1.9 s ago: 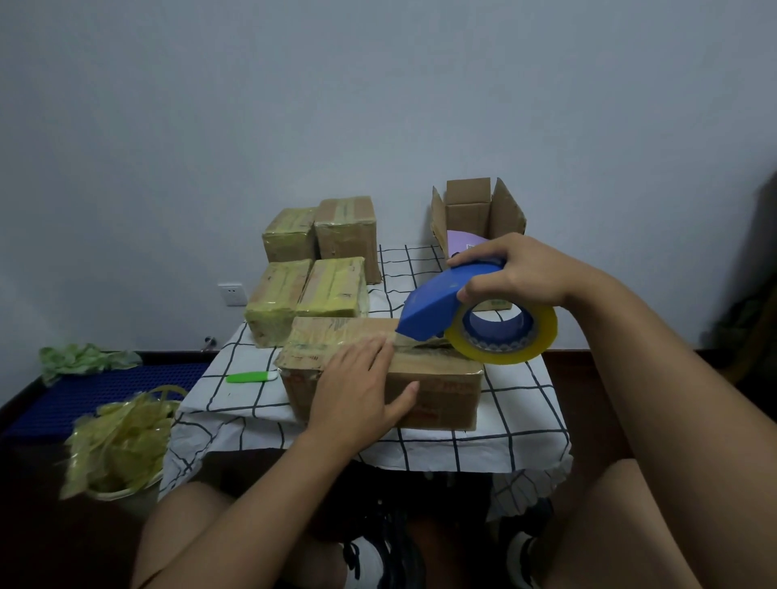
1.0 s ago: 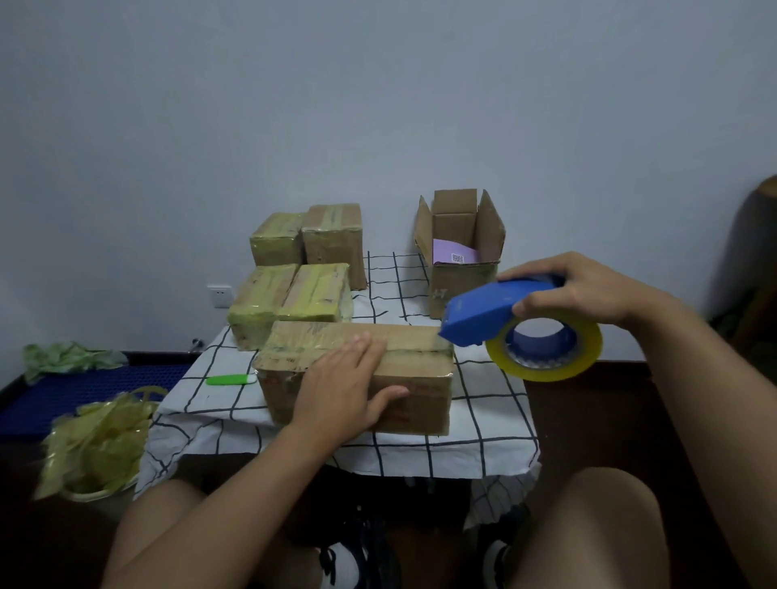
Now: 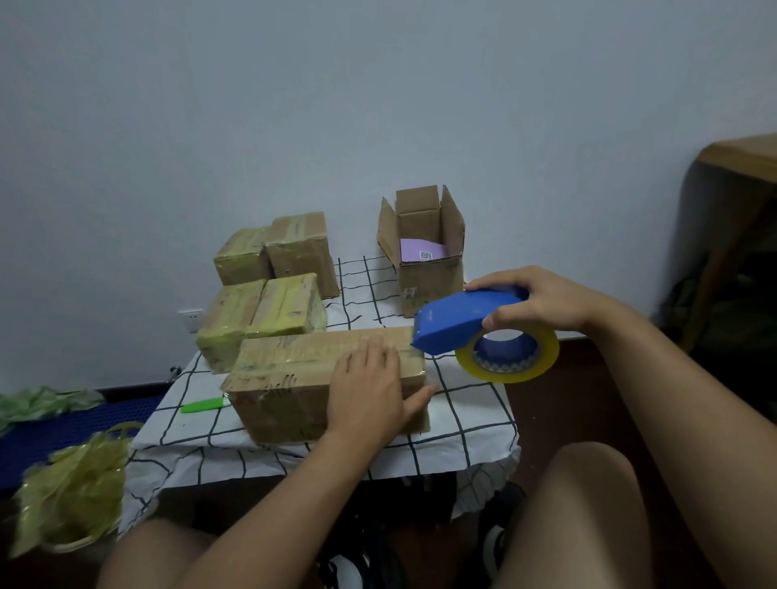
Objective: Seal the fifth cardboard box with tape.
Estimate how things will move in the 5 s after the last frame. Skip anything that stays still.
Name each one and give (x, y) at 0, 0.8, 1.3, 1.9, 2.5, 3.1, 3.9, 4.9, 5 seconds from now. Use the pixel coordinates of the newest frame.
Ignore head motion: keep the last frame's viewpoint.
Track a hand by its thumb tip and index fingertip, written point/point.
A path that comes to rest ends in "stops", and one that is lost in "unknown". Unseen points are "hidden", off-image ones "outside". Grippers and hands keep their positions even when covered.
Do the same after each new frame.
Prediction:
blue tape dispenser with yellow tape roll: (488, 332) (492, 346) (528, 348) (493, 344) (493, 350) (462, 343) stops
left hand: (435, 383)/(389, 339) (433, 376)/(413, 341) (432, 375)/(419, 342) (428, 403)/(433, 345) (428, 408)/(435, 365) (430, 396)/(427, 373) (410, 348)/(408, 325) (420, 381)/(428, 331) (421, 386)/(424, 338)
right hand: (483, 320)/(461, 290) (493, 339)/(477, 305) (523, 342)/(504, 311) (468, 340)/(459, 326) (477, 336)/(493, 315) (454, 338)/(481, 317) stops

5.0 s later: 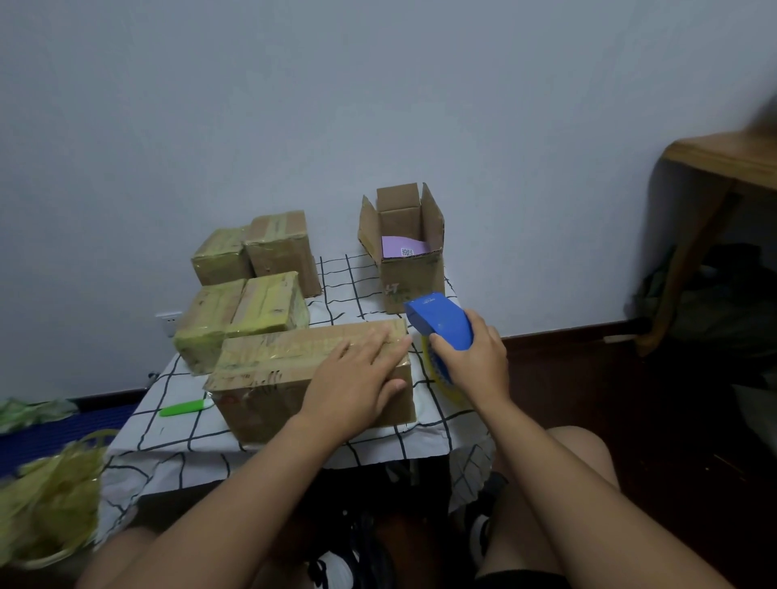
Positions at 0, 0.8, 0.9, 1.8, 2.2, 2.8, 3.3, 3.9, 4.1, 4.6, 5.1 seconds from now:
long brown cardboard box: (312, 379) (314, 381) (314, 380) (322, 379) (337, 365) (334, 337) (350, 341) stops
blue tape dispenser with yellow tape roll: (443, 335) (447, 310) (443, 279) (337, 293) (374, 268) (406, 262) (440, 296) (403, 333) (395, 325) (439, 327) (438, 329)
left hand: (403, 377)/(406, 331) (371, 387)/(349, 337) (370, 388)/(349, 337) (265, 391)/(233, 366) (324, 400)/(285, 371) (339, 394)/(335, 341) (343, 314)/(352, 312) (326, 326)/(325, 323) (311, 326)/(317, 321) (299, 338)/(305, 339) (304, 349)/(301, 334)
right hand: (436, 333)/(461, 310) (437, 306)/(468, 286) (431, 276)/(465, 255) (320, 288)/(355, 252) (364, 259)/(402, 230) (402, 250)/(435, 222) (461, 284)/(459, 251) (425, 328)/(409, 280) (412, 322)/(399, 272) (443, 328)/(426, 281) (442, 335)/(425, 281)

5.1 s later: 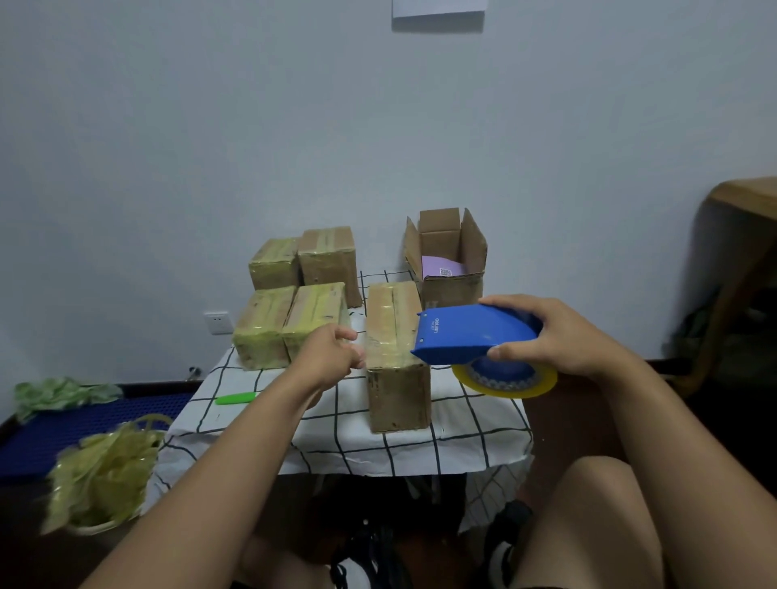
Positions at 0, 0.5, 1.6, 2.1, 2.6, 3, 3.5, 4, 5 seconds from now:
blue tape dispenser with yellow tape roll: (487, 345) (482, 344) (511, 353) (503, 359) (504, 366) (509, 371) (499, 369) (467, 351) (468, 355)
left hand: (358, 354)/(355, 340) (351, 346)/(354, 353) (373, 359)/(353, 349) (362, 371)/(363, 373) (387, 369)/(404, 356) (409, 384)/(421, 361) (407, 391)/(426, 355) (401, 413)/(422, 387) (416, 413)/(400, 367)
right hand: (491, 351)/(476, 301) (487, 346)/(470, 301) (509, 347)/(489, 311) (501, 355)/(482, 318) (507, 364)/(487, 329) (508, 372)/(491, 332) (478, 366)/(472, 334) (456, 348)/(486, 327) (459, 362)/(495, 340)

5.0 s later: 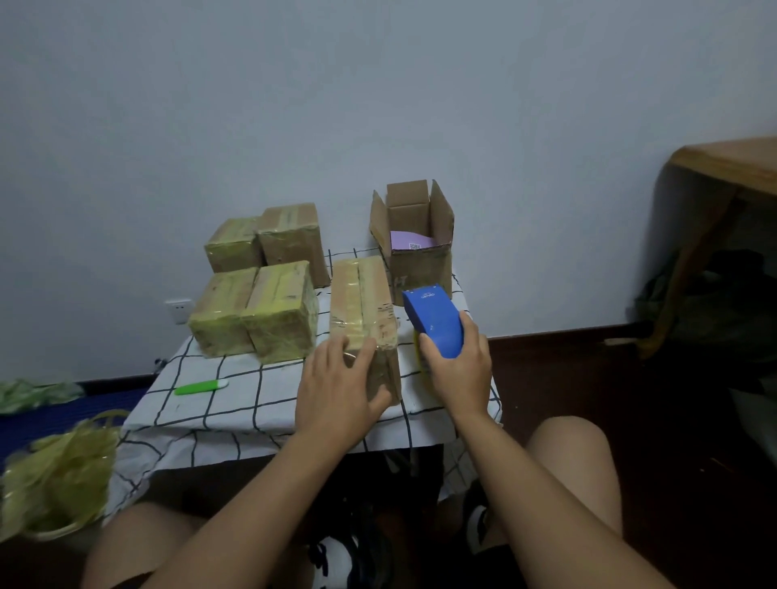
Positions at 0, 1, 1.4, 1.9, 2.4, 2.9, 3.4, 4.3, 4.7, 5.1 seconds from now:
left hand: (382, 388)/(365, 343) (401, 371)/(392, 350) (398, 348)/(411, 335) (390, 356)/(403, 342) (399, 342)/(389, 341) (403, 341)/(391, 338) (380, 339)/(384, 335) (390, 357)/(369, 351) (379, 349)/(366, 351) (376, 363)/(366, 342)

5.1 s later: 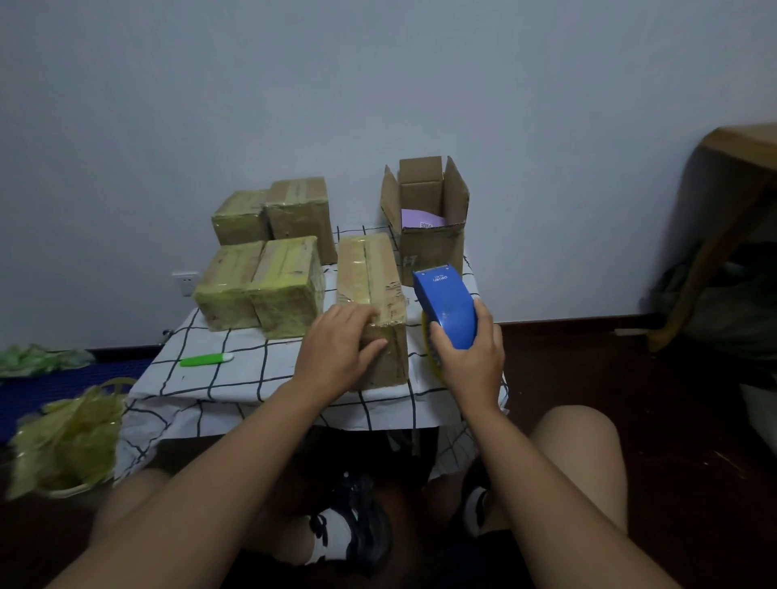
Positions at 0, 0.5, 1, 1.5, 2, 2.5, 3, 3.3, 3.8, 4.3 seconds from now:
left hand: (382, 343)/(373, 321) (379, 324)/(371, 326) (369, 322)/(370, 317) (366, 329)/(370, 322) (369, 336)/(359, 330) (365, 321)/(361, 326) (362, 338)/(358, 319) (360, 335)/(355, 310) (347, 329)/(346, 315) (366, 364)/(350, 340)

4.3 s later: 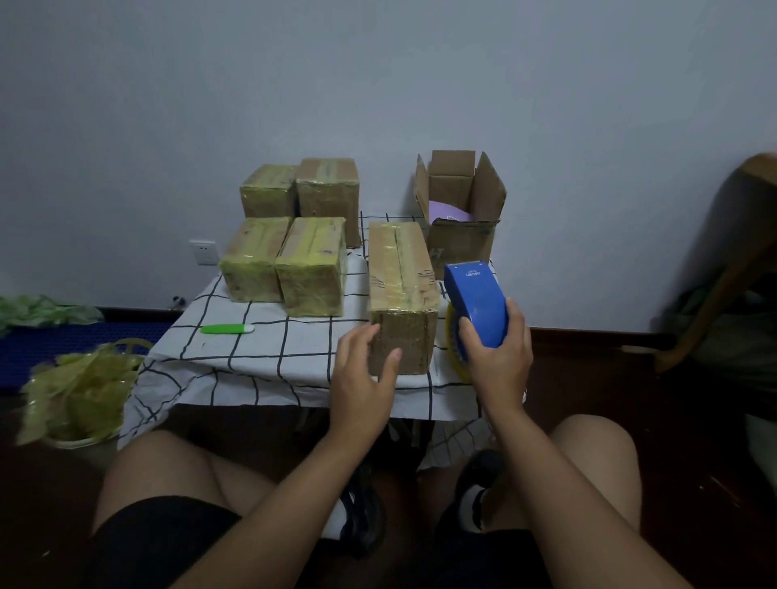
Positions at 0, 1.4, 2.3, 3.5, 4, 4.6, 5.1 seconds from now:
long brown cardboard box: (402, 298) (405, 294) (395, 292) (397, 313) (420, 315) (424, 311) (440, 308)
blue tape dispenser with yellow tape roll: (476, 308) (476, 309) (476, 310) (478, 310) (574, 268) (595, 256) (574, 272)
left hand: (395, 350)/(379, 325) (377, 311)/(373, 300) (364, 308)/(358, 297) (387, 354)/(368, 333) (370, 315)/(383, 290) (521, 346)/(468, 315) (452, 346)/(449, 297)
right hand: (467, 320)/(507, 298) (466, 323)/(507, 299) (468, 323)/(507, 300) (468, 324)/(509, 303) (567, 264)/(610, 258) (591, 245)/(643, 237) (576, 258)/(616, 242)

